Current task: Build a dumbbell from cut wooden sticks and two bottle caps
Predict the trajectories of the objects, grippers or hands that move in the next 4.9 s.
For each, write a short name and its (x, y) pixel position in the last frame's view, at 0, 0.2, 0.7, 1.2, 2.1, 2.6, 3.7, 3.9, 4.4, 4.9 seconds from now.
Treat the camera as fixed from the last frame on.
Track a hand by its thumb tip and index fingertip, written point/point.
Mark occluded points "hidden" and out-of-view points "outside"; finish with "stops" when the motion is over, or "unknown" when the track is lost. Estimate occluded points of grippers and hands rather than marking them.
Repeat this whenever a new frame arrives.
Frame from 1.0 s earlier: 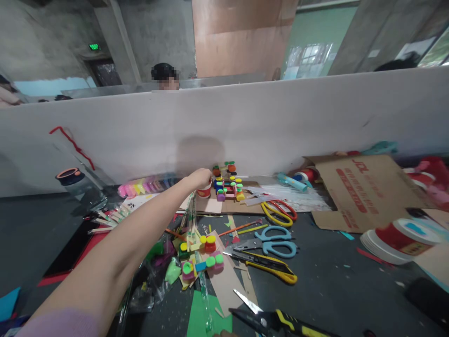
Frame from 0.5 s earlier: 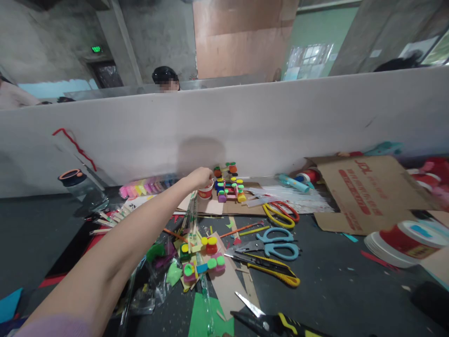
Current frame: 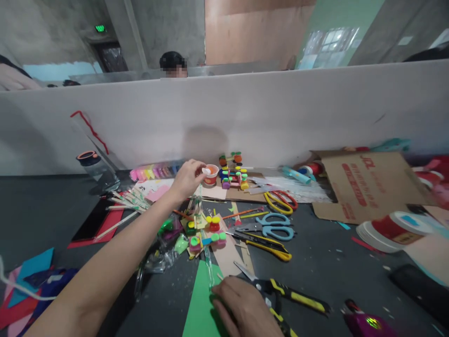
red and white paper cup: (210, 176) (211, 175) (213, 175) (215, 178) (180, 298) (173, 321) stops
orange and white bottle cap pair: (208, 171) (209, 173) (211, 174) (213, 175) (169, 296) (167, 328) (142, 302) (130, 297) (137, 317) (135, 320)
orange and white bottle cap pair: hidden hidden hidden hidden (170, 315) outside outside outside outside (163, 331)
left hand: (208, 175)/(206, 167) (210, 177)/(207, 169) (217, 180)/(217, 173) (211, 187)/(213, 180) (153, 324)/(162, 330) (165, 336)/(176, 318) (141, 312)/(142, 292) (127, 305)/(130, 290) (135, 324)/(141, 307) outside/(143, 296)
right hand: (216, 302)/(211, 301) (213, 300)/(210, 306) (216, 304)/(213, 309) (216, 304)/(212, 308) (211, 299)/(206, 299) (207, 301)/(203, 300) (208, 302)/(201, 302) (192, 330)/(184, 331) outside/(170, 313) (163, 332)/(172, 311)

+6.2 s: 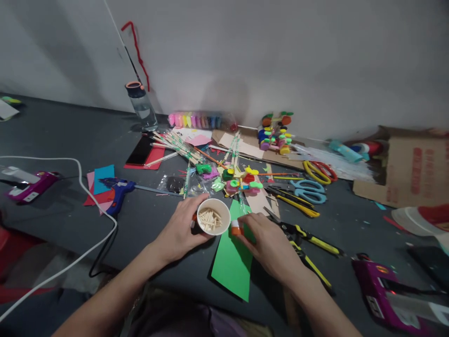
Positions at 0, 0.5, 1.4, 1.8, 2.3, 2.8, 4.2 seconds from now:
red and white paper cup: (212, 218) (200, 204) (188, 202) (187, 200) (178, 200) (176, 198) (200, 239)
orange and white bottle cap pair: (236, 228) (252, 299) (227, 213) (225, 210) (228, 217) (211, 246) (235, 206)
green craft sheet: (234, 256) (234, 256) (229, 191) (226, 186) (233, 190) stops
bunch of short wooden sticks: (209, 220) (202, 206) (190, 207) (189, 203) (179, 205) (177, 202) hidden
left hand: (210, 230)/(209, 197) (203, 216)/(196, 185) (193, 214)/(183, 185) (192, 211)/(181, 182) (186, 212)/(172, 181) (184, 209)/(169, 178) (193, 242)/(209, 223)
right hand: (238, 229)/(238, 228) (252, 310)/(249, 296) (232, 215)/(232, 210) (229, 212)/(231, 208) (226, 223)/(223, 218) (216, 244)/(214, 231) (222, 214)/(204, 214)

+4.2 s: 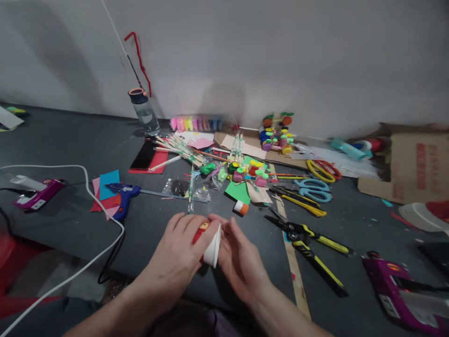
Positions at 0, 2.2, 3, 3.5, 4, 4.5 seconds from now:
red and white paper cup: (208, 242) (223, 239) (170, 177) (174, 159) (173, 163) (174, 163)
left hand: (203, 245)/(218, 226) (217, 234)/(230, 218) (180, 183)/(167, 163) (184, 165)/(165, 146) (182, 170)/(161, 147) (216, 225)/(235, 223)
right hand: (231, 216)/(212, 217) (215, 218)/(208, 222) (243, 221)/(241, 232) (246, 227)/(247, 228) (237, 228)/(240, 228) (213, 241)/(208, 245)

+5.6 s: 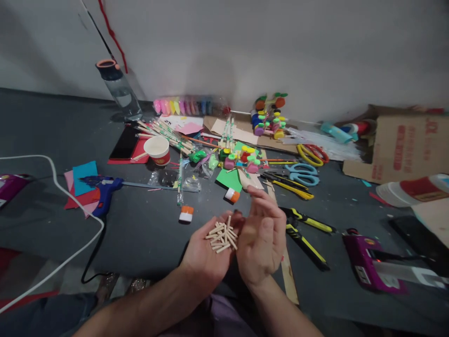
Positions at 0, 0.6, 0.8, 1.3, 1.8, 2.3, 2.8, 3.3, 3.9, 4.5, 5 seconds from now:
bunch of short wooden sticks: (222, 236) (220, 234) (220, 234) (215, 233) (200, 226) (205, 233) (209, 232) (211, 232) (206, 235) (208, 231) (208, 224)
short wooden stick: hidden hidden hidden (241, 220) (227, 222) (234, 205) (234, 205) (234, 205) (233, 205) (230, 221) (232, 222)
left hand: (220, 217)/(230, 214) (215, 216)/(225, 211) (216, 217)/(226, 212) (211, 217)/(218, 213) (193, 213)/(201, 206) (203, 219)/(212, 212) (209, 219)/(217, 214) (208, 220)/(213, 217) (204, 222)/(208, 221) (206, 219)/(211, 218) (204, 212)/(209, 212)
right hand: (268, 215)/(256, 203) (229, 241)/(231, 232) (233, 234)/(230, 230) (250, 224)/(246, 226) (236, 221)/(235, 223) (215, 240)/(206, 236) (218, 241)/(213, 242) (238, 227)/(234, 227) (238, 208)/(241, 207) (234, 225)/(234, 226) (257, 221)/(252, 212)

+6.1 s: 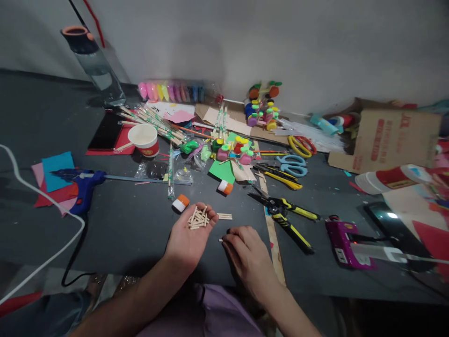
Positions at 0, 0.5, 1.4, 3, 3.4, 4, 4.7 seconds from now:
bunch of short wooden sticks: (199, 218) (203, 228) (203, 227) (187, 233) (176, 239) (179, 244) (181, 237)
short wooden stick: (224, 214) (224, 214) (224, 214) (224, 214) (219, 211) (200, 213) (223, 212)
left hand: (195, 205)/(201, 206) (204, 216)/(208, 212) (197, 216)/(210, 203) (188, 218)/(190, 217) (182, 223)/(182, 227) (186, 222)/(189, 224) (185, 210)/(185, 228)
right hand: (227, 242)/(221, 242) (222, 226)/(214, 224) (236, 208)/(235, 213) (230, 212)/(227, 215) (224, 213)/(223, 214) (203, 213)/(205, 218) (228, 225)/(223, 231)

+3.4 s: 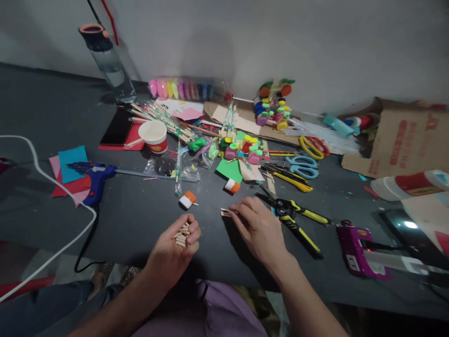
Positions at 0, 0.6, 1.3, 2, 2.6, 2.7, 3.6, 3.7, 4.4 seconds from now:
short wooden stick: (226, 210) (206, 210) (230, 211) (230, 211) (230, 211) (230, 211) hidden hidden hidden
left hand: (189, 219)/(189, 223) (193, 219)/(196, 221) (192, 206)/(192, 224) (153, 89)/(155, 90) (172, 119)/(176, 115) (208, 173)/(212, 171) (223, 214)/(225, 222) stops
right hand: (230, 212)/(229, 213) (209, 211)/(211, 215) (235, 224)/(230, 230) (226, 204)/(224, 211) (239, 215)/(238, 210) (236, 214)/(238, 217) (232, 218)/(235, 219) stops

